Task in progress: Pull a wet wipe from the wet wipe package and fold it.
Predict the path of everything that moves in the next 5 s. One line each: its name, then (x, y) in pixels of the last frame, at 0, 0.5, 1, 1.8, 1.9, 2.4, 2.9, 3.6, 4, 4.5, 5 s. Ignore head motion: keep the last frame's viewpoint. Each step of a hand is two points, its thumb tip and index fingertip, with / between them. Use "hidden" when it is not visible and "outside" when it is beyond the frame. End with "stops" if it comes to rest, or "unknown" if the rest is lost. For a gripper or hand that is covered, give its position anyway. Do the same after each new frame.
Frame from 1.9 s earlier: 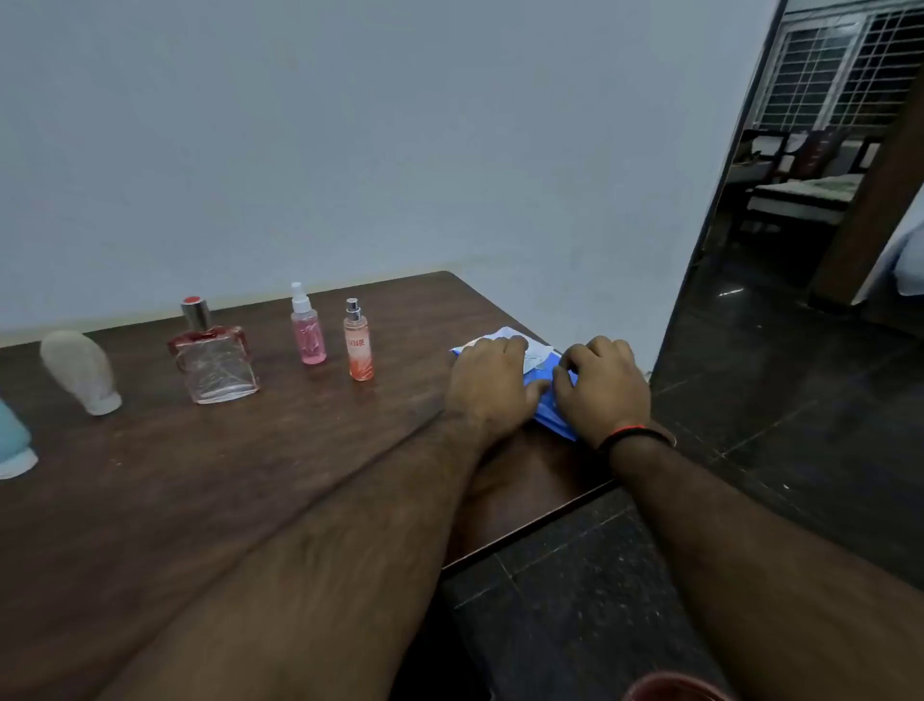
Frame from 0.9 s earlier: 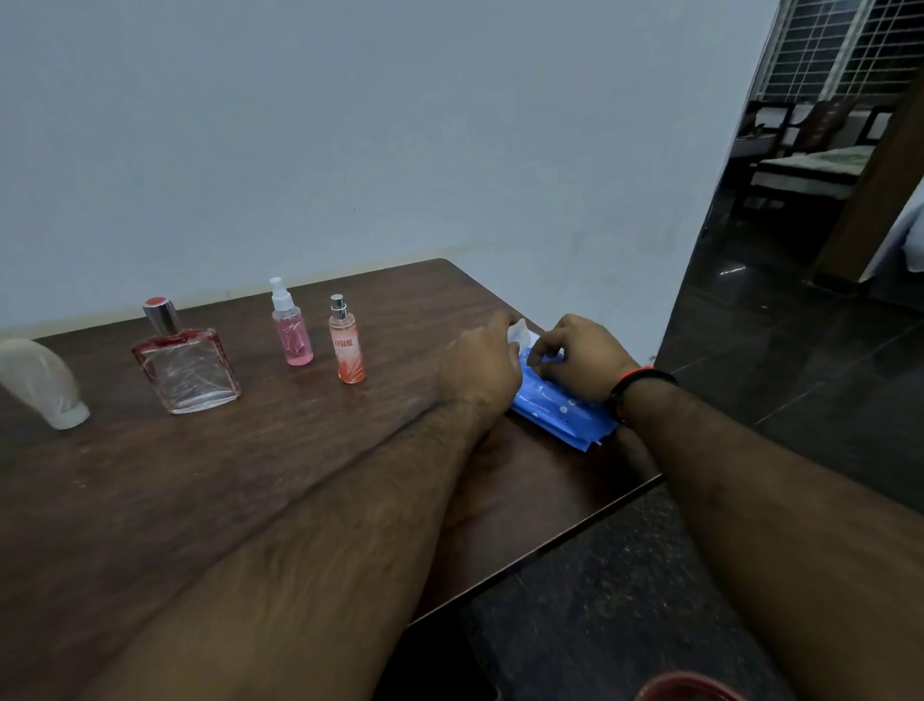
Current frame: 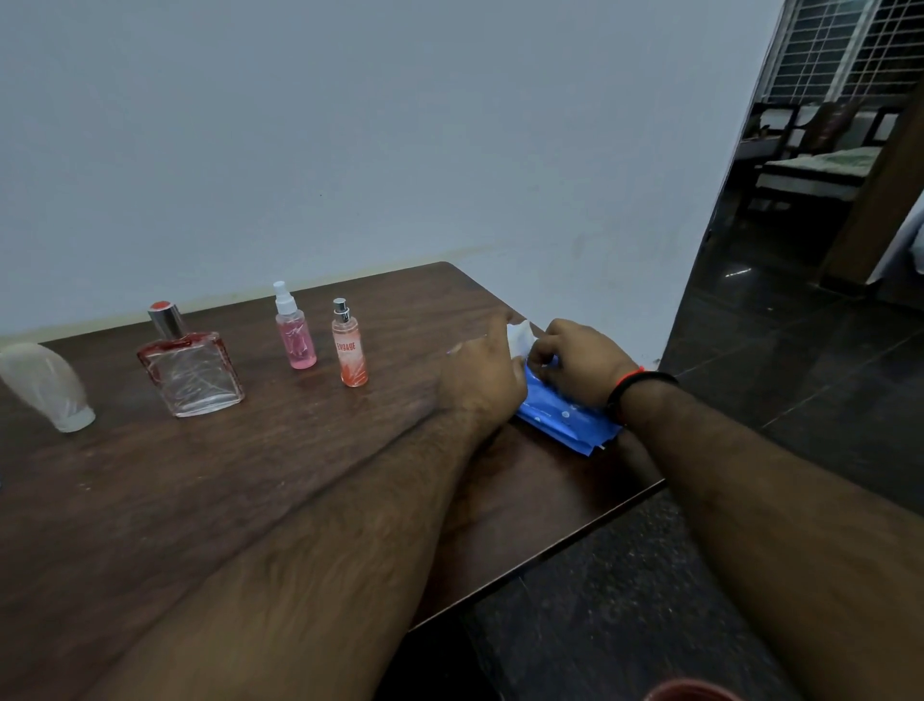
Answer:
left hand: (518, 354)/(507, 312) (518, 341)/(507, 300) (513, 345)/(508, 302) (509, 335)/(502, 297) (506, 336)/(501, 298) (512, 348)/(501, 311) (509, 348)/(497, 314) (514, 345)/(502, 313) (507, 348)/(492, 327) (537, 373)/(506, 323) (544, 370)/(514, 324)
right hand: (534, 363)/(535, 370) (539, 356)/(538, 359) (541, 345)/(548, 352) (533, 355)/(529, 366) (539, 355)/(532, 369) (548, 337)/(542, 347) (533, 359)/(534, 366) (554, 323)/(552, 333) (556, 318)/(557, 327) (539, 325)/(543, 338) (558, 297)/(558, 310)

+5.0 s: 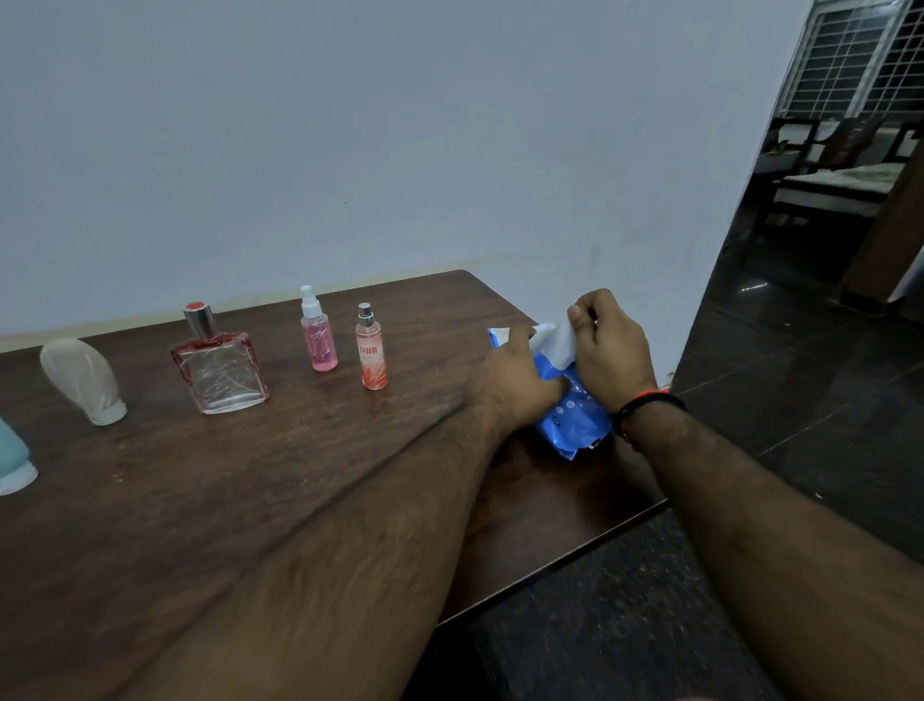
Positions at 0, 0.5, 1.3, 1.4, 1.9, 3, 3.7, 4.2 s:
blue wet wipe package: (564, 395) (571, 397) (570, 399) (564, 404) (552, 376) stops
white wet wipe: (560, 343) (571, 327) (551, 273) (523, 288) (304, 383) (82, 451) (125, 433) (128, 433)
left hand: (562, 378)/(533, 333) (562, 388)/(528, 351) (560, 373)/(526, 383) (551, 389)/(514, 394) (270, 473)/(312, 400) (31, 389)/(12, 392) (71, 409)/(44, 375) (49, 404)/(40, 403)
right hand: (579, 307)/(578, 319) (613, 263)/(611, 275) (608, 171)/(602, 187) (565, 184)/(557, 202) (343, 262)/(335, 281) (140, 414)/(133, 380) (190, 395)/(188, 360) (192, 385)/(193, 378)

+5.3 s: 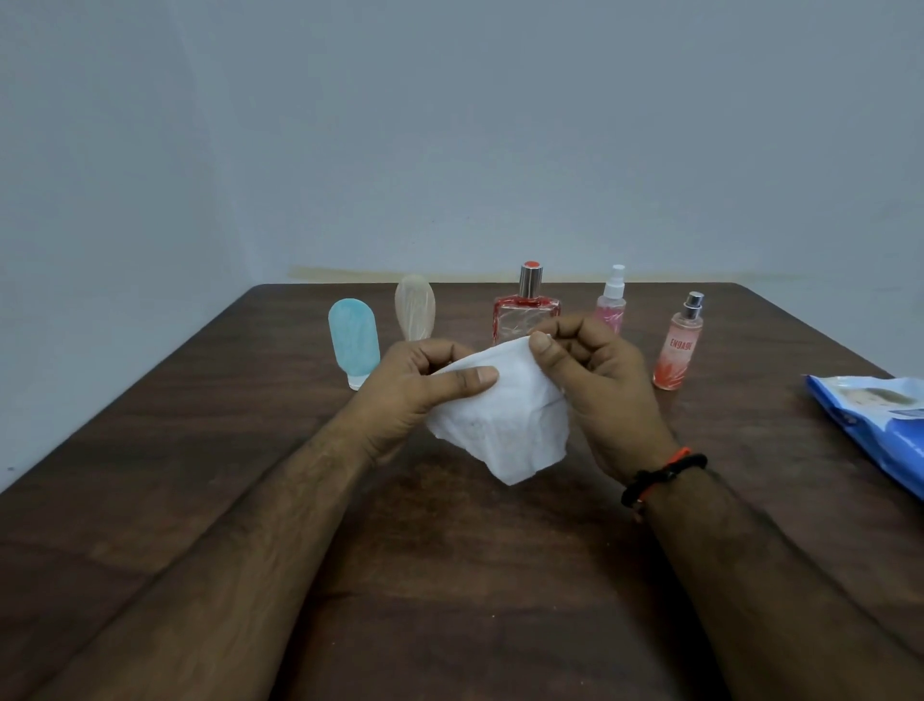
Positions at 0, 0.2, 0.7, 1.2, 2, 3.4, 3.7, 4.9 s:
white wet wipe: (508, 411) (499, 404) (505, 384) (499, 383) (496, 383) (503, 395) (501, 390) (511, 386)
left hand: (500, 372)/(494, 377) (498, 367)/(488, 365) (466, 351)/(454, 317) (476, 368)/(468, 332) (469, 347)/(475, 350) (498, 405)/(496, 363) (501, 417)/(494, 355) (491, 372)/(489, 363)
right hand: (536, 339)/(531, 335) (526, 339)/(519, 333) (535, 352)/(550, 305) (510, 387)/(516, 343) (525, 356)/(522, 354) (529, 340)/(508, 353) (493, 388)/(496, 359) (509, 386)/(502, 366)

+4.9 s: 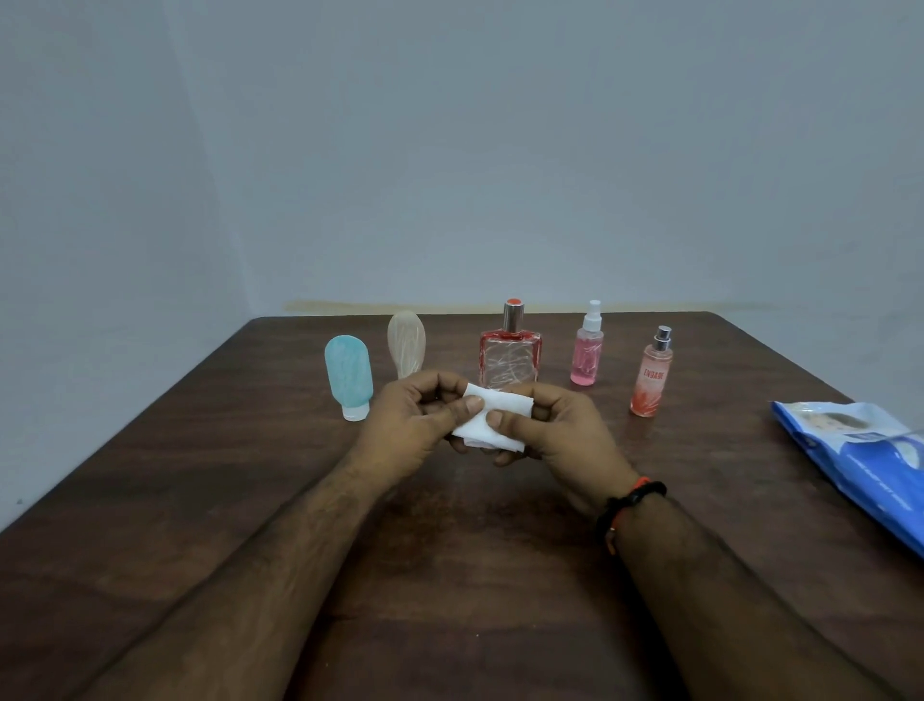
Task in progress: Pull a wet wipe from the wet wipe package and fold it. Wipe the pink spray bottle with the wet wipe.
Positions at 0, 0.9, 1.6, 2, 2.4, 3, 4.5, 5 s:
white wet wipe: (494, 416) (655, 417) (652, 430) (586, 402) (503, 404) (520, 436) (443, 406) (459, 398)
pink spray bottle: (588, 348) (599, 324) (604, 366) (522, 428) (485, 422) (466, 405) (439, 409) (457, 427)
left hand: (475, 404)/(473, 395) (608, 318)/(577, 283) (629, 357)/(602, 349) (538, 407)/(533, 403) (482, 394)/(502, 392) (458, 377)/(479, 373) (448, 364)/(463, 379) (466, 374)/(473, 383)
right hand: (492, 417)/(486, 397) (657, 415)/(651, 397) (652, 428)/(648, 407) (589, 404)/(581, 373) (521, 423)/(498, 365) (560, 436)/(522, 404) (467, 447)/(441, 397) (482, 426)/(472, 378)

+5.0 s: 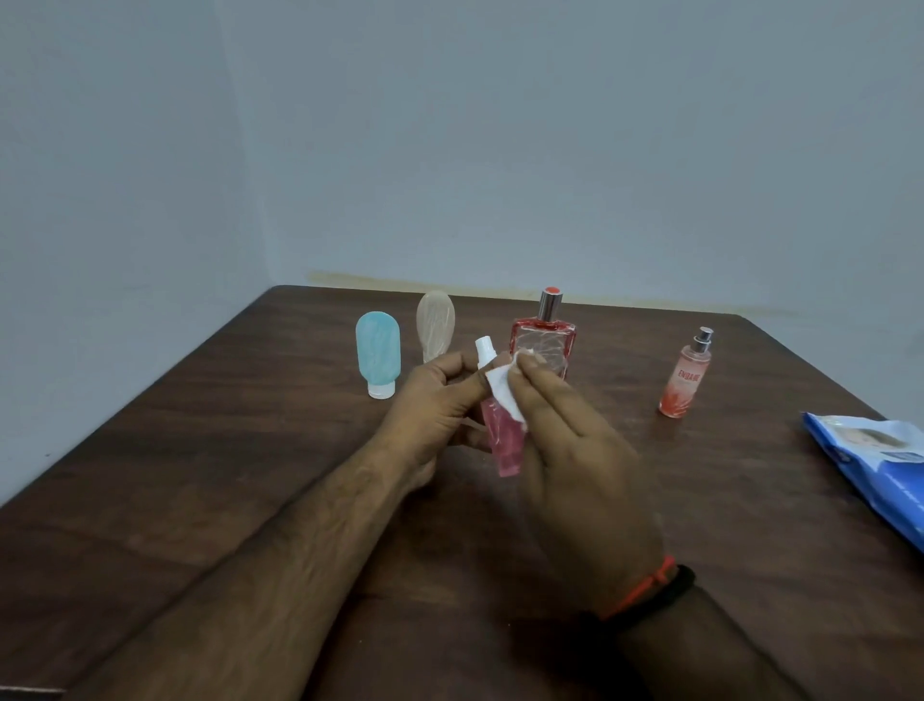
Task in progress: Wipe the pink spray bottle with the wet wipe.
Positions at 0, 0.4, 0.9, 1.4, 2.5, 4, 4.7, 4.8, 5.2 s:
white wet wipe: (505, 387) (476, 410) (489, 399) (524, 392) (529, 450) (496, 365) (505, 385) (510, 415) (539, 382)
pink spray bottle: (500, 416) (465, 405) (490, 421) (486, 408) (478, 401) (487, 395) (487, 396) (475, 392) (491, 398)
left hand: (511, 363)/(514, 372) (498, 348)/(481, 376) (504, 352)/(480, 380) (481, 340)/(499, 364) (458, 341)/(483, 345) (466, 345)/(497, 338) (469, 347)/(480, 306) (462, 342)/(466, 295) (474, 345)/(497, 324)
right hand: (528, 418)/(518, 367) (503, 458)/(476, 420) (514, 428)/(501, 397) (564, 406)/(534, 374) (551, 438)/(527, 432) (517, 385)/(499, 345) (524, 399)/(506, 363) (522, 427)/(503, 389) (557, 389)/(538, 354)

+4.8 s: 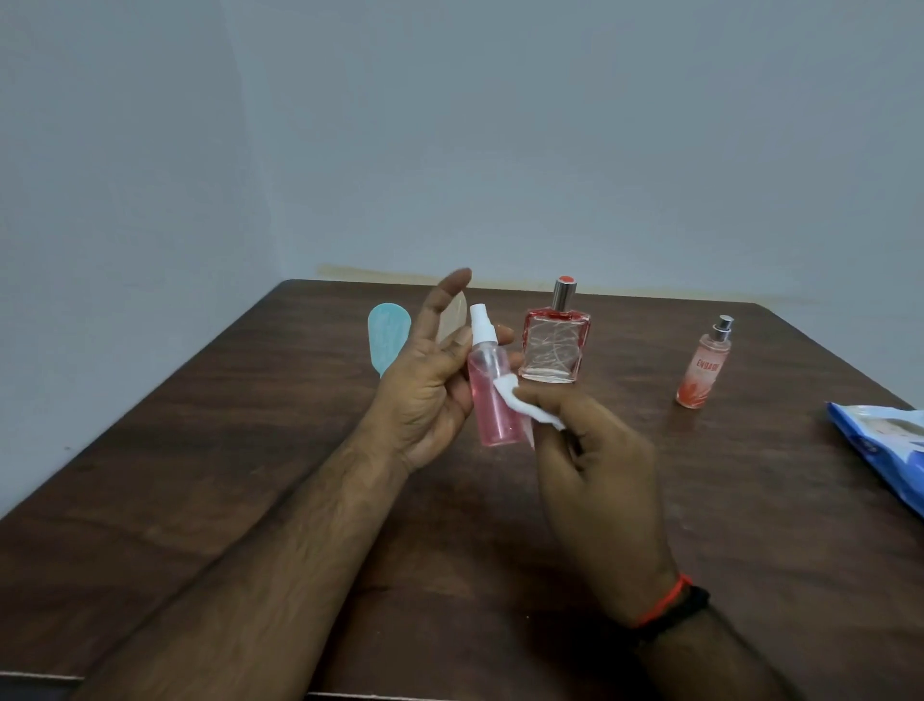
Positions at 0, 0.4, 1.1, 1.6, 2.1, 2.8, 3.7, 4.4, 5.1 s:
white wet wipe: (525, 406) (556, 372) (546, 381) (552, 435) (530, 447) (522, 442) (551, 379) (554, 354) (514, 396)
pink spray bottle: (489, 383) (505, 389) (503, 395) (498, 396) (491, 395) (487, 393) (532, 364) (520, 367) (492, 363)
left hand: (475, 332)/(479, 284) (487, 336)/(511, 314) (493, 345)/(512, 319) (497, 352)/(505, 320) (507, 359)/(502, 323) (501, 348)/(499, 321) (529, 352)/(539, 345) (498, 344)/(527, 334) (493, 349)/(498, 363)
right hand: (538, 418)/(518, 380) (574, 379)/(554, 344) (565, 386)/(544, 352) (570, 435)/(544, 407) (537, 453)/(520, 424) (527, 455)/(512, 421) (527, 417)/(556, 358) (580, 371)/(559, 329) (523, 417)/(513, 392)

